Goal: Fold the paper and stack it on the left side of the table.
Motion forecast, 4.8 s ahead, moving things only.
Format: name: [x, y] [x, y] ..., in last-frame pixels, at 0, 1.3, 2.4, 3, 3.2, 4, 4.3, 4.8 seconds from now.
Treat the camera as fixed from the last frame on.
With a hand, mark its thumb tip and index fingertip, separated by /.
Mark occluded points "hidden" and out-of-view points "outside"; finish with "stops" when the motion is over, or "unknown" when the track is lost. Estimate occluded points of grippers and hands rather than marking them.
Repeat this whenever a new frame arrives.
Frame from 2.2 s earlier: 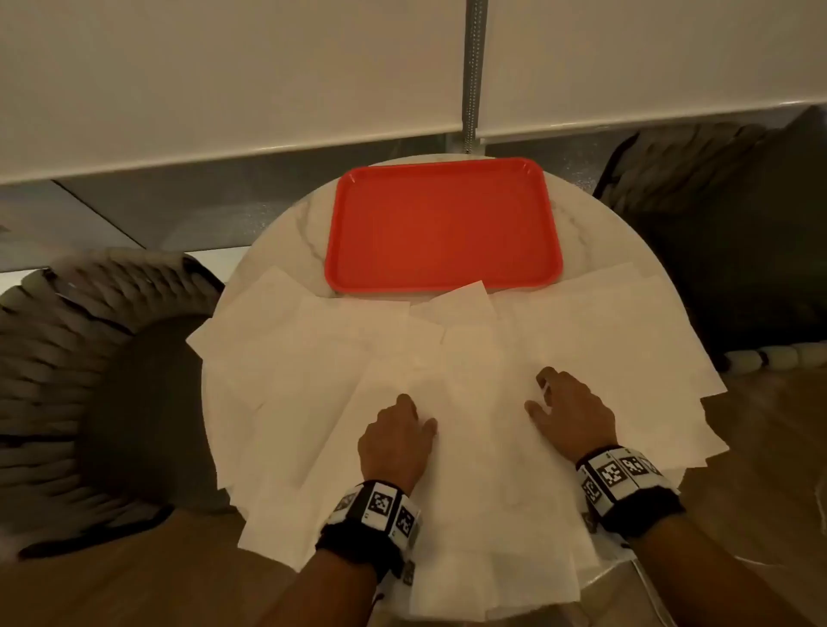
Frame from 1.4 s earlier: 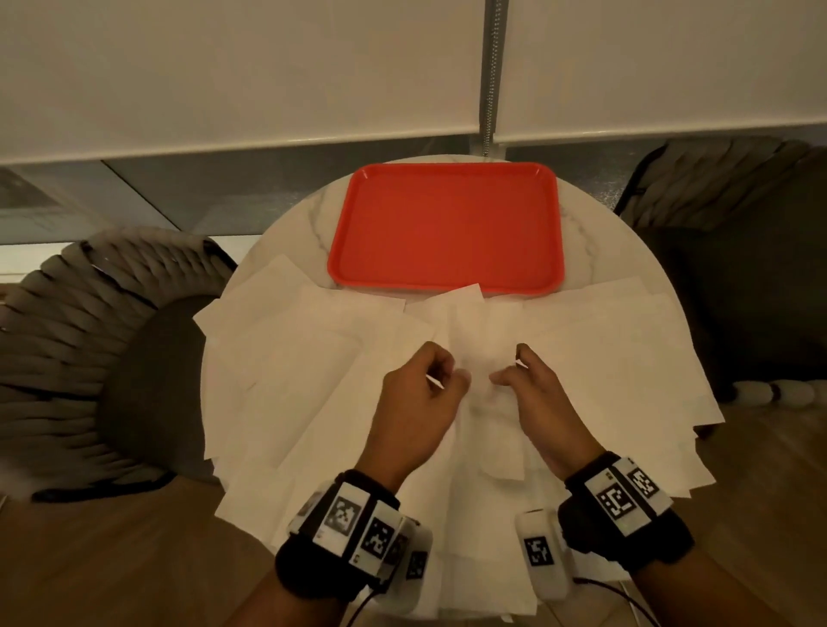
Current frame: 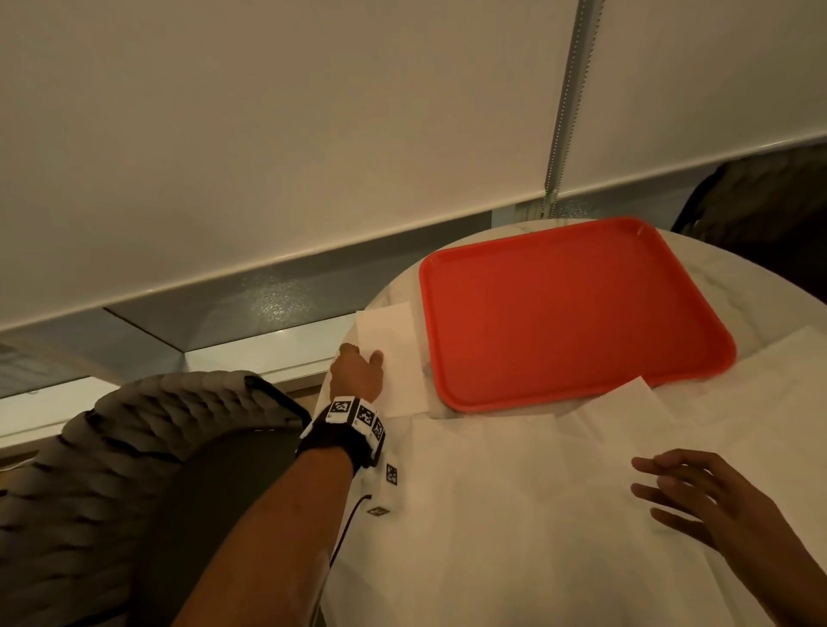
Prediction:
white paper napkin: [392, 359] [401, 341] [401, 341] [401, 341] hidden hidden hidden hidden
white paper napkin: hidden [541, 616] outside [400, 387] [405, 348] [395, 347] stops
left hand: [378, 349]/[356, 353] [490, 572]/[456, 535] [576, 576]/[568, 563] [373, 368]/[374, 369] [377, 314]/[382, 312] [367, 341]/[362, 329] [346, 350]/[340, 337] [434, 477]/[408, 477]
right hand: [688, 502]/[652, 460] [603, 596]/[596, 587] [599, 574]/[590, 563] [568, 511]/[561, 500] [599, 550]/[595, 532] [593, 580]/[592, 554] [572, 602]/[570, 566] [571, 613]/[558, 567]

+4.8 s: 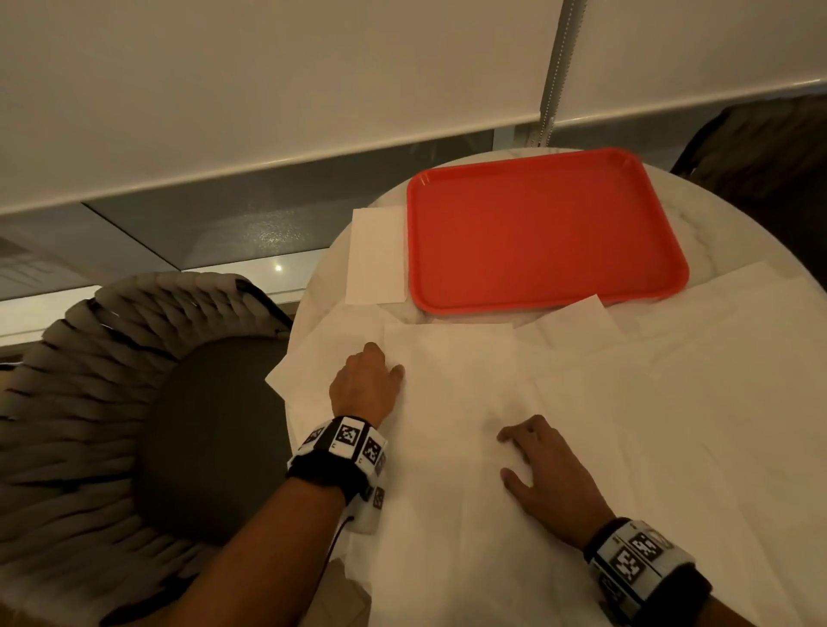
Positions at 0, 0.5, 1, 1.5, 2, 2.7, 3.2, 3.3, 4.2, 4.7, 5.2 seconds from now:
white paper napkin: [448, 388] [469, 362] [486, 370] [468, 413] [386, 264] [375, 253] [375, 253] [375, 253] [375, 253] [375, 253] hidden
white paper napkin: [329, 362] [329, 362] [329, 362] [329, 362] [329, 362] [337, 346] [297, 381] [287, 368] [415, 393] [379, 345] [377, 244]
left hand: [399, 363]/[377, 363] [447, 351]/[454, 336] [426, 354]/[417, 363] [405, 356]/[402, 359] [352, 232]/[354, 240] [323, 321]/[299, 318] [286, 345]/[290, 351] [302, 343]/[312, 347] [415, 375]/[409, 381] [372, 314]/[378, 318] [359, 220]/[358, 227]
right hand: [499, 469]/[495, 436] [509, 404]/[510, 351] [503, 353]/[497, 330] [472, 382]/[462, 357] [456, 326]/[458, 322] [446, 382]/[446, 366] [401, 409]/[400, 394] [394, 415]/[397, 394] [442, 356]/[414, 363] [414, 345]/[406, 331] [476, 357]/[497, 359]

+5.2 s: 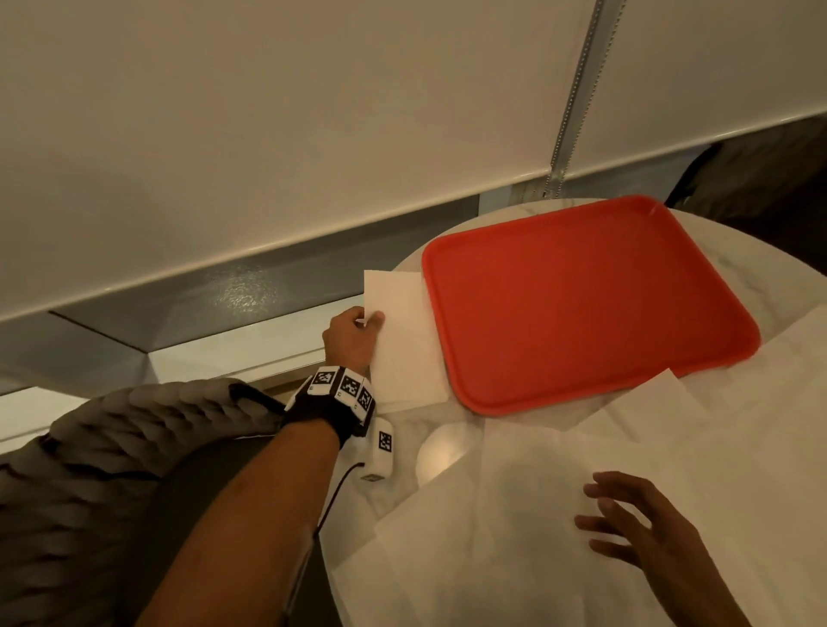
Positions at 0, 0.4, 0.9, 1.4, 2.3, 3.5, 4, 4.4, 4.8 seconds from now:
white paper napkin: [406, 339] [405, 344] [389, 377] [392, 380] [392, 380] [392, 380] [392, 380] hidden hidden
white paper napkin: hidden hidden hidden [474, 524] [474, 524] [545, 556] [410, 407] [390, 371] [390, 380]
left hand: [378, 310]/[375, 315] [398, 335]/[385, 315] [405, 401]/[400, 368] [414, 559]/[414, 539] [531, 621]/[501, 599] outside/[643, 625] [392, 402]/[392, 398] [372, 351]/[361, 361] [380, 422]/[371, 409]
right hand: [588, 500]/[594, 481] [563, 499]/[562, 477] [539, 515]/[532, 499] [524, 597]/[513, 572] outside/[614, 591] [617, 547]/[609, 550] [596, 494]/[580, 484] [611, 515]/[601, 514] outside/[526, 623]

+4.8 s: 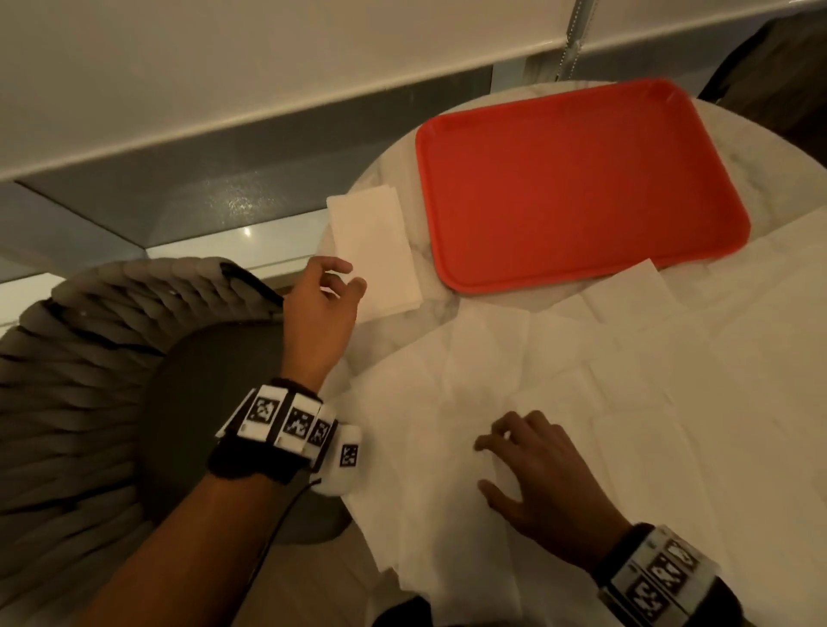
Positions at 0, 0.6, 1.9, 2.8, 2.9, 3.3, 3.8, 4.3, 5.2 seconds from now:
white paper napkin: [446, 433] [446, 433] [495, 398] [374, 252] stops
white paper napkin: hidden hidden hidden [483, 372] [483, 372] [483, 372] [483, 372] [483, 372] [446, 401]
left hand: [358, 279]/[351, 267] [466, 457]/[449, 412] [462, 381]/[460, 385] [339, 229]/[326, 236] [346, 227]/[330, 234] [342, 277]/[340, 271] [457, 416]/[437, 405] [461, 375]/[451, 381] [436, 388]/[425, 398]
right hand: [478, 494]/[476, 454] [515, 443]/[508, 435] [501, 385]/[507, 351] [519, 415]/[529, 399] [528, 421]/[539, 404] [499, 498]/[498, 460] [532, 473]/[528, 445] [542, 481]/[533, 448] [487, 374]/[446, 375]

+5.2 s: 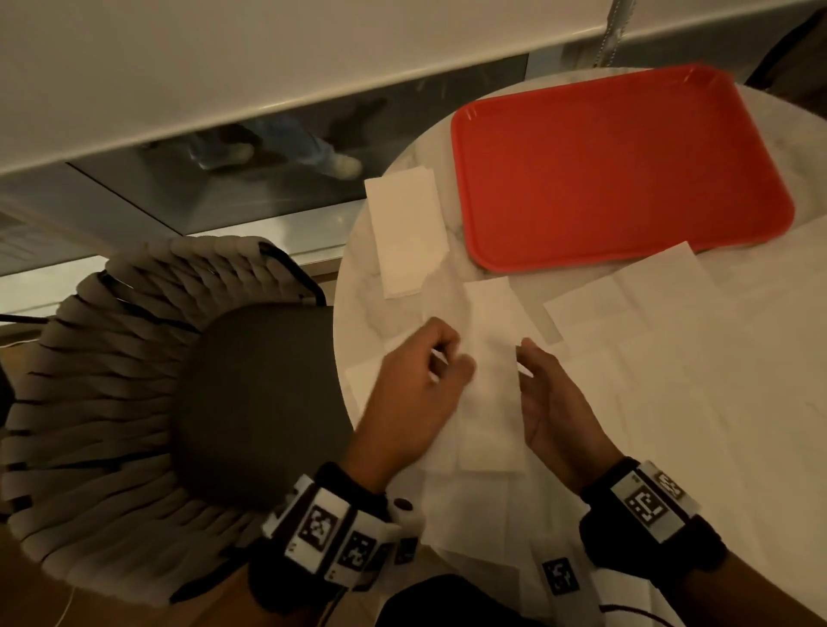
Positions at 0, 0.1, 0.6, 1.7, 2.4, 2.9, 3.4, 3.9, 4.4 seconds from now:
white paper napkin: [476, 375] [481, 351] [444, 282] [408, 232] [408, 232] [408, 232] [408, 232] hidden hidden
white paper napkin: hidden hidden hidden [451, 408] [481, 444] [509, 428] [506, 400] [411, 225] [409, 231]
left hand: [471, 351]/[461, 360] [523, 363]/[505, 372] [416, 247]/[420, 241] [387, 284]/[389, 283] [473, 416]/[462, 405] [470, 394]/[459, 389] [479, 369]/[473, 366] [382, 201]/[384, 203] [374, 205]/[360, 211]
right hand: [520, 344]/[478, 345] [516, 343]/[476, 352] [492, 331]/[497, 324] [484, 386]/[489, 361] [502, 389]/[500, 376] [549, 386]/[538, 364] [536, 343]/[520, 346] [509, 353]/[528, 328] [513, 352]/[523, 339]

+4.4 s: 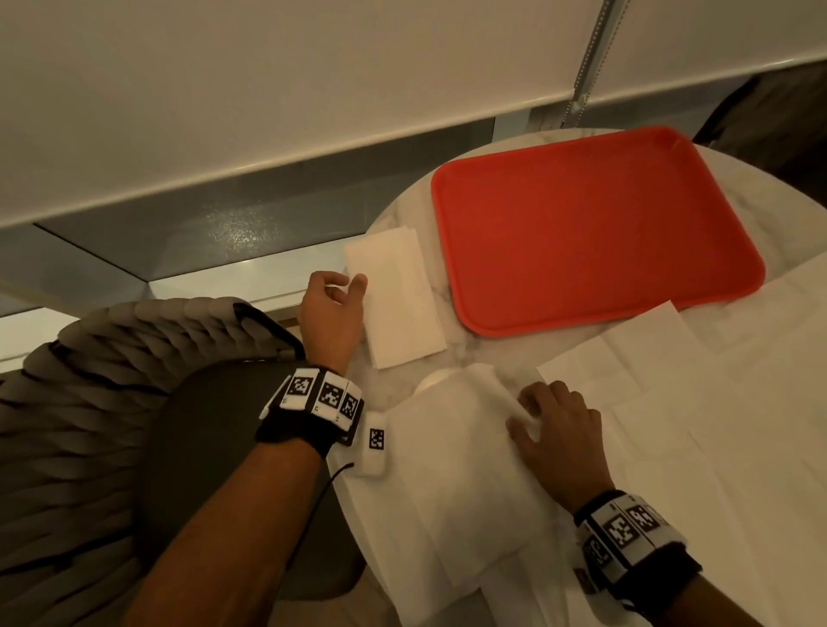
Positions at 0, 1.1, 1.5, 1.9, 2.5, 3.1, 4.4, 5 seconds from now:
white paper napkin: [395, 297] [408, 309] [408, 309] hidden hidden hidden hidden hidden
white paper napkin: [472, 465] [636, 445] [555, 442] [393, 293] [404, 298] [412, 291] [445, 314] [445, 314]
white paper napkin: hidden [414, 487] [414, 487] [414, 487] [414, 487] [414, 487] [625, 481] [571, 462]
left hand: [359, 274]/[344, 279] [696, 547]/[689, 460] [511, 421]/[514, 413] [365, 275]/[365, 280] [376, 287]/[359, 284] [364, 272]/[351, 259] [586, 478]/[564, 414] [533, 432]/[533, 424]
right hand: [511, 422]/[520, 408] [701, 436]/[633, 402] [587, 421]/[570, 391] [487, 438]/[490, 413] [480, 441]/[485, 409] [477, 458]/[482, 421] [691, 442]/[699, 392] [623, 449]/[614, 397]

